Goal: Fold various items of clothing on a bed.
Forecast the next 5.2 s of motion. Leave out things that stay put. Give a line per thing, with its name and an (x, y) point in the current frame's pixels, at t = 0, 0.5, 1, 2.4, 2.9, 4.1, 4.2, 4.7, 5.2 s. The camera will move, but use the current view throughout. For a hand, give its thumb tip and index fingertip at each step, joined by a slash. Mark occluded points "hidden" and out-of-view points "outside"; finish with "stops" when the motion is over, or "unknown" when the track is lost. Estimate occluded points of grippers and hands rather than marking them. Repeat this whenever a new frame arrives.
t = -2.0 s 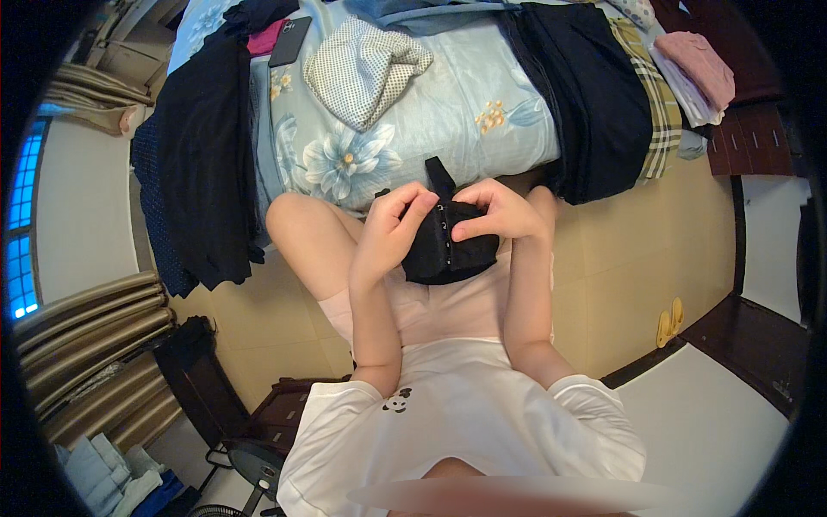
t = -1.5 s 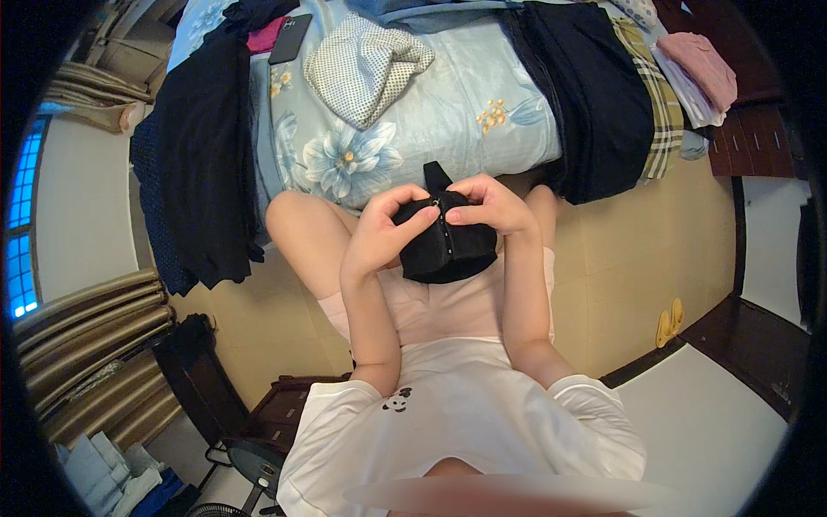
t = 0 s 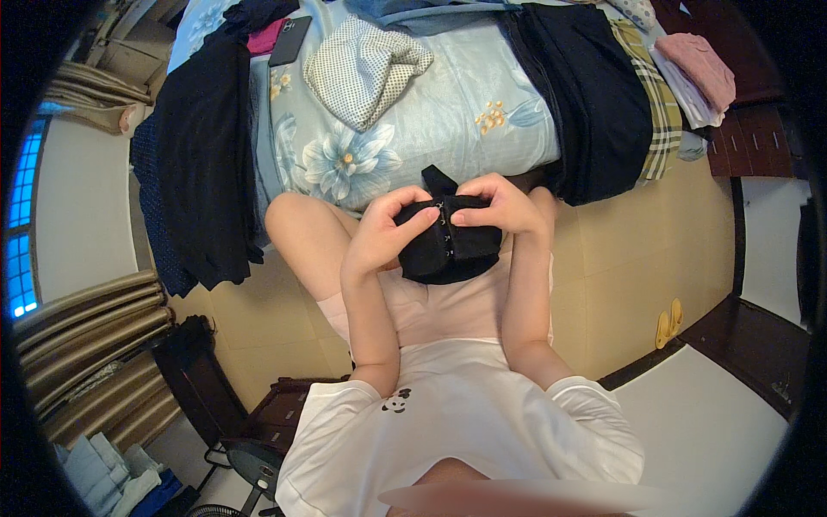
black bra: (448, 240) (450, 238) (448, 236) (416, 221) (450, 185) (488, 144) (465, 136) (430, 54) (431, 133)
left hand: (438, 212)/(434, 214) (440, 218)/(429, 209) (444, 217)/(432, 201) (382, 186)/(379, 179) (399, 253)/(386, 231) (416, 173)/(412, 162) (388, 159)/(383, 145) (337, 96)/(350, 106) (404, 167)/(404, 158)
right hand: (457, 226)/(455, 219) (457, 227)/(443, 218) (459, 224)/(442, 208) (458, 243)/(450, 230) (475, 173)/(476, 143) (550, 130)/(541, 123) (548, 127)/(540, 118) (533, 62)/(518, 47) (491, 140)/(470, 138)

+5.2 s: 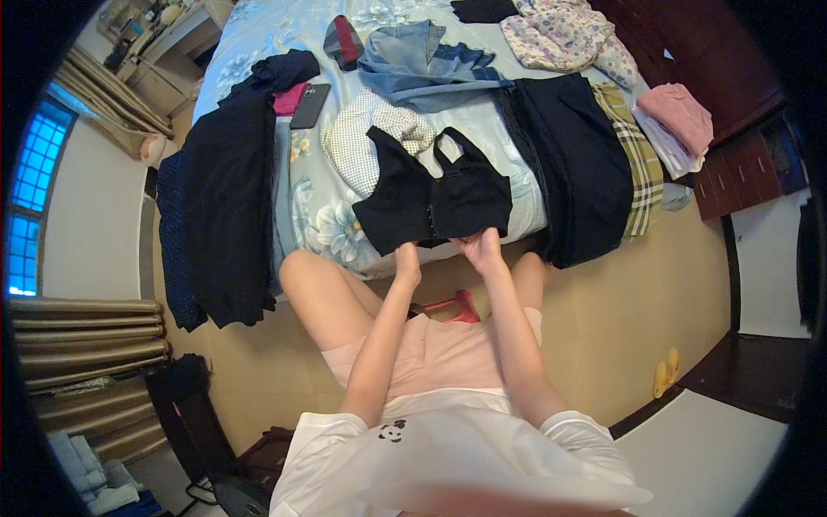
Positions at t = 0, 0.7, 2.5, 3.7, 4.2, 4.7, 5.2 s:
black bra: (433, 204) (445, 207) (447, 218) (445, 247) (424, 220) (423, 221) (418, 243)
left hand: (408, 234)/(408, 226) (410, 227)/(422, 218) (410, 251)/(406, 281) (414, 243)/(412, 232) (417, 239)/(404, 229) (417, 248)/(400, 219) (392, 254)/(395, 219)
right hand: (486, 211)/(468, 209) (477, 232)/(466, 229) (511, 228)/(512, 225) (486, 233)/(490, 227) (435, 266)/(433, 243) (418, 274)/(422, 242) (472, 236)/(473, 210)

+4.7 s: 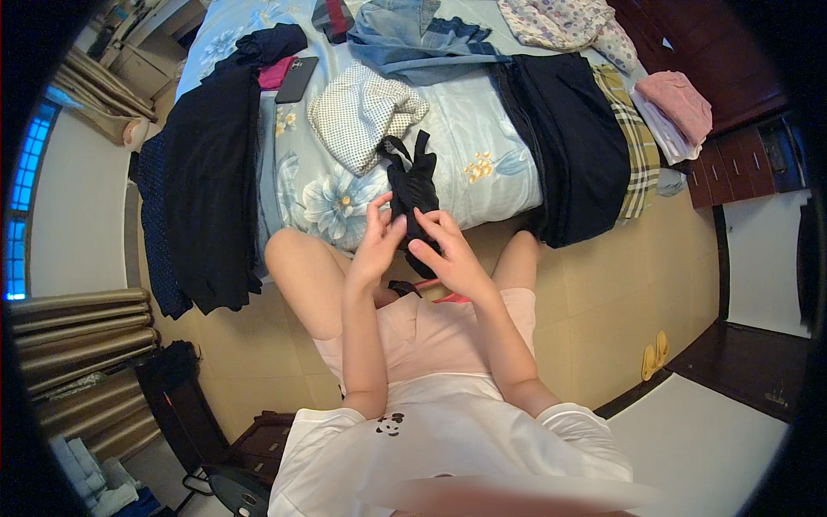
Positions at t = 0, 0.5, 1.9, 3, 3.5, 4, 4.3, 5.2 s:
black bra: (415, 196) (411, 220) (438, 215) (434, 256) (445, 255) (300, 141) (303, 155) (310, 159)
white dotted short-sleeve shirt: (362, 112) (362, 112) (362, 112) (362, 112) (362, 112) (362, 112) (362, 112) (421, 164)
left hand: (408, 225)/(390, 195) (382, 231)/(384, 195) (401, 232)/(398, 203) (409, 220)/(397, 197) (445, 264)/(440, 240) (276, 166)/(284, 158) (291, 180)/(304, 174) (323, 177)/(337, 170)
right hand: (410, 253)/(414, 219) (466, 213)/(467, 186) (466, 242)/(458, 209) (446, 260)/(442, 242) (452, 245)/(454, 229) (458, 217)/(452, 210) (394, 205)/(392, 200) (476, 208)/(474, 206)

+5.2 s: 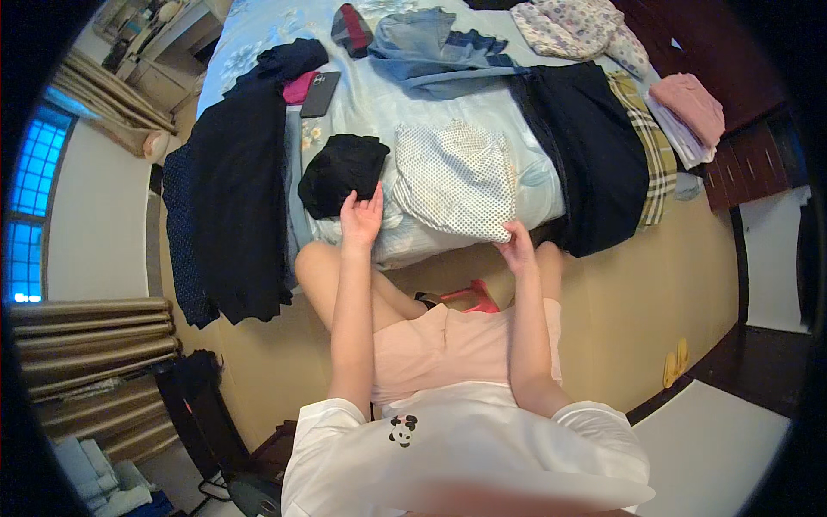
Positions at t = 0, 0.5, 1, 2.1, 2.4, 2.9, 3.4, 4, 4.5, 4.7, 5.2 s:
black bra: (341, 173) (361, 169) (361, 169) (361, 169) (361, 169) (361, 169) (338, 169) (344, 154) (303, 67) stops
white dotted short-sleeve shirt: (452, 178) (501, 245) (496, 144) (482, 206) (464, 197) (462, 200) (457, 196) (443, 187) (447, 184) (451, 182) (459, 193)
left hand: (352, 190)/(366, 183) (468, 223)/(473, 236) (385, 228)/(388, 236) (418, 233)/(417, 219) (347, 172)/(339, 165) (408, 221)/(412, 201) (323, 198)/(314, 200) (334, 155)/(331, 153) (334, 106)/(334, 104) (409, 200)/(392, 163) (350, 215)/(354, 198)
right hand: (503, 220)/(501, 218) (466, 271)/(477, 283) (573, 213)/(567, 214) (479, 287)/(476, 282) (481, 262)/(482, 252) (475, 274)/(472, 267) (469, 213)/(469, 202) (461, 187)/(466, 170) (458, 189)/(463, 170) (457, 184)/(463, 165) (468, 238)/(464, 214)

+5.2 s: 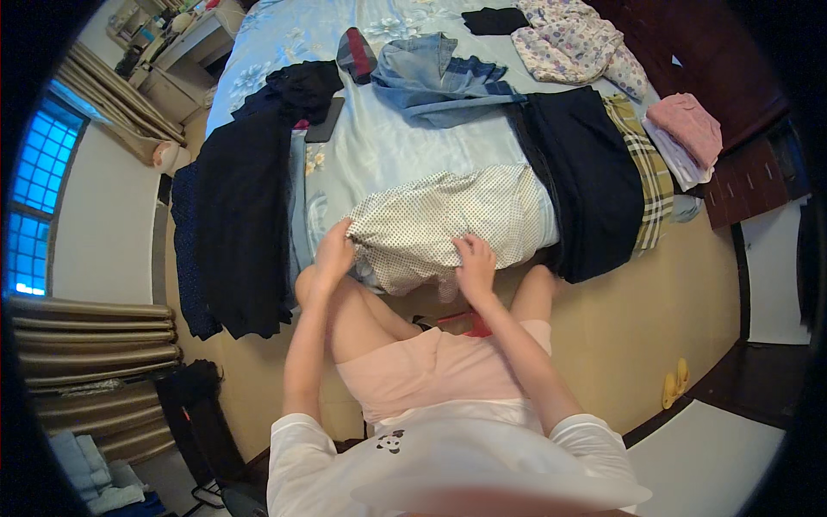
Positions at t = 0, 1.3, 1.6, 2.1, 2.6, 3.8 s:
white dotted short-sleeve shirt: (446, 224) (424, 209) (427, 206) (445, 211) (434, 211) (428, 197)
left hand: (345, 241)/(350, 224) (369, 248)/(351, 247) (364, 234)/(346, 230) (361, 267)/(347, 257) (321, 214)/(316, 211) (370, 217)/(369, 210)
right hand: (460, 264)/(456, 241) (494, 242)/(516, 243) (512, 229)/(523, 229) (550, 220)/(563, 218) (539, 186)/(556, 177) (460, 191)/(457, 178)

